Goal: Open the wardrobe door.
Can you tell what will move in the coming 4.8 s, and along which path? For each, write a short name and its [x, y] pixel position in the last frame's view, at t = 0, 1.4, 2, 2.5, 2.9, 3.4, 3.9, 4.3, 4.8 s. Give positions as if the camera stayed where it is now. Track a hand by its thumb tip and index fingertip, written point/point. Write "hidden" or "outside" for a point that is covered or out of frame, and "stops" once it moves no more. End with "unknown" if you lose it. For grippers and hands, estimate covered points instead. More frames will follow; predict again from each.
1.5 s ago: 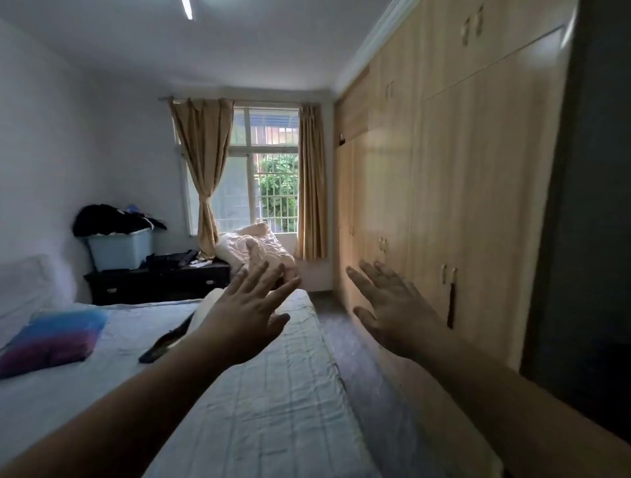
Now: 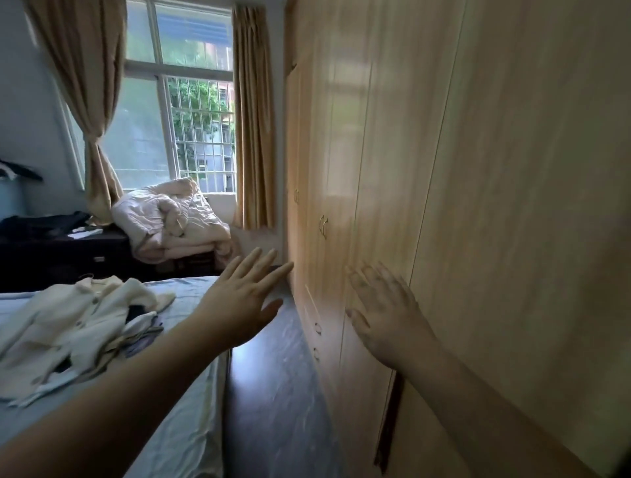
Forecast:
right wooden wardrobe door: [303, 187] [303, 187] [303, 187] [303, 187] [303, 187] [303, 187] [289, 175] [263, 170] [237, 159]
left hand: [283, 299]/[290, 259] [252, 211]/[254, 202] [249, 200]/[251, 192] [267, 193]/[271, 187] [274, 190]/[277, 184] [282, 192]/[289, 188] [277, 193]/[283, 190] [265, 198]/[272, 195] [254, 204]/[259, 199]
right hand: [351, 307]/[350, 269] [271, 206]/[271, 196] [265, 198]/[264, 192] [278, 197]/[281, 194] [280, 194]/[284, 191] [284, 195]/[290, 191] [287, 194]/[292, 195] [261, 198]/[268, 197] [245, 198]/[251, 194]

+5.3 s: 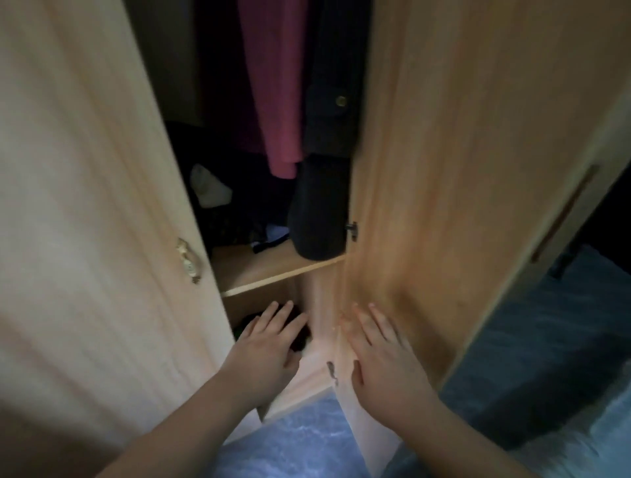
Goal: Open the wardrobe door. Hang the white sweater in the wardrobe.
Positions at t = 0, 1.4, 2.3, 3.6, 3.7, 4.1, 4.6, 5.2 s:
left wooden wardrobe door: [94, 246] outside outside hidden hidden hidden hidden hidden
left hand: [302, 346]/[307, 304] outside outside unknown
right hand: [360, 368]/[343, 318] outside outside unknown

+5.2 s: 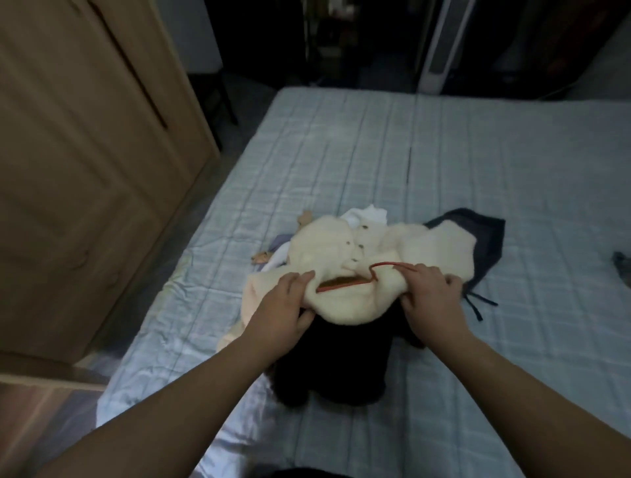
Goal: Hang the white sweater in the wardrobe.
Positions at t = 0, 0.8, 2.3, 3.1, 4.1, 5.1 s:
white buttoned sweater: [360, 266] [376, 200] [372, 94] [190, 155] hidden hidden
red clothes hanger: [373, 277] outside hidden hidden hidden hidden
left hand: [314, 310]/[311, 275] outside outside outside unknown
right hand: [405, 293]/[396, 269] [491, 59]/[459, 15] outside outside unknown

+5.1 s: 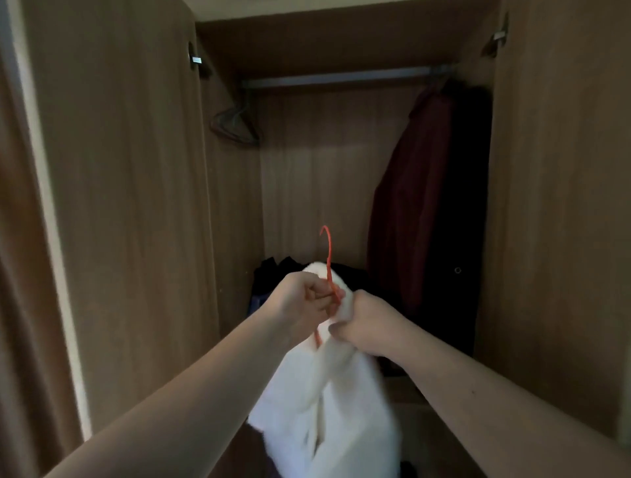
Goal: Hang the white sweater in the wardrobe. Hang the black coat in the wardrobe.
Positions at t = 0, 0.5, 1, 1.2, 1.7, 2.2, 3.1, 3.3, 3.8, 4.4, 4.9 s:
white buttoned sweater: [330, 399] [347, 296] [356, 199] [370, 173] [389, 143] [390, 155] [374, 193] [374, 193] hidden hidden hidden
red clothes hanger: [329, 279] [322, 205] [335, 130] [354, 111] [385, 90] [382, 103] [349, 121] hidden hidden hidden hidden
left hand: [326, 297]/[331, 294] [305, 237]/[323, 224] [313, 164]/[324, 144] [320, 145]/[330, 127] [333, 113]/[341, 96] [330, 133]/[338, 117] [385, 246]/[401, 221] [419, 303]/[442, 276] unknown
right hand: [326, 323]/[337, 317] [349, 219]/[357, 216] [363, 136]/[366, 130] [378, 112]/[380, 107] [401, 84]/[401, 83] [400, 97]/[399, 97] [414, 229]/[422, 200] [478, 321]/[491, 283] unknown

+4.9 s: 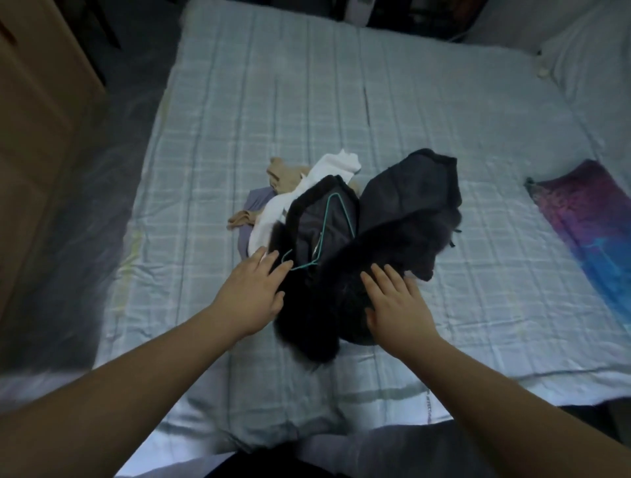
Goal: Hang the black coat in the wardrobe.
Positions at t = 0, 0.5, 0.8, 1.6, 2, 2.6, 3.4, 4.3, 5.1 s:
black fur-collared coat: [370, 246] [368, 242] [377, 244] [387, 256] [377, 256] [359, 259] [382, 278] [439, 281] [558, 242]
green wire hanger: [323, 241] [323, 241] [323, 241] [323, 241] [324, 253] [315, 257] [345, 307] [361, 267] outside
left hand: [282, 292]/[286, 263] [303, 292]/[301, 269] [333, 319]/[322, 294] [362, 344]/[349, 323] [314, 330]/[312, 318] [275, 336]/[276, 317] [312, 358]/[305, 332] [362, 320]/[349, 301] [467, 203]/[453, 91]
right hand: [370, 313]/[368, 278] [344, 273]/[330, 250] [359, 293]/[350, 280] [392, 316]/[383, 304] [352, 315]/[344, 299] [302, 296]/[310, 282] [374, 387]/[353, 328] [441, 323]/[419, 298] outside

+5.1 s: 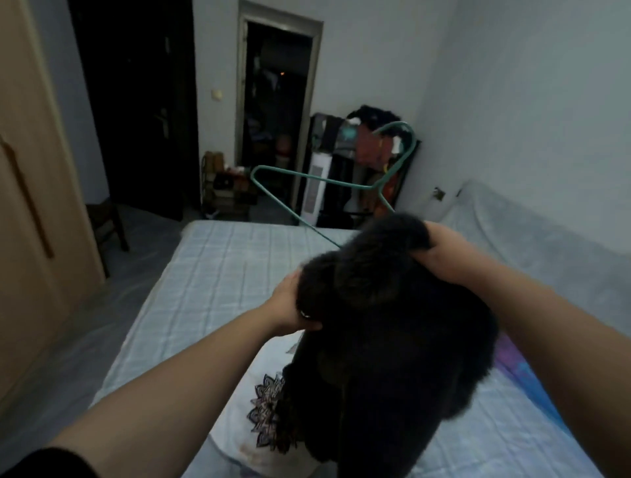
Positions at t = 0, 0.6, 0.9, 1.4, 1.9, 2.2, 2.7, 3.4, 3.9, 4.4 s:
black fur-collared coat: [385, 345] [385, 344] [363, 325] [302, 319] [319, 335] [317, 337] [325, 340] [313, 333] [292, 351] [326, 317]
green wire hanger: [350, 192] [392, 181] [362, 191] [349, 179] [336, 189] [393, 212] [395, 216] [364, 201] [287, 193] [318, 208]
left hand: [321, 326]/[307, 273] [319, 278]/[314, 275] [282, 245]/[287, 232] [254, 216]/[259, 208] [299, 264]/[317, 211] [315, 248]/[310, 237] [328, 256]/[334, 239] [321, 228]/[318, 221] [266, 239]/[251, 224] [262, 236]/[277, 227]
right hand: [400, 250]/[396, 241] [440, 243]/[433, 220] [409, 253]/[405, 240] [361, 245]/[357, 231] [325, 235]/[322, 228] [346, 235]/[343, 230] [342, 226]/[333, 231] [345, 355]/[345, 303] [347, 348]/[336, 341] [411, 250]/[404, 242]

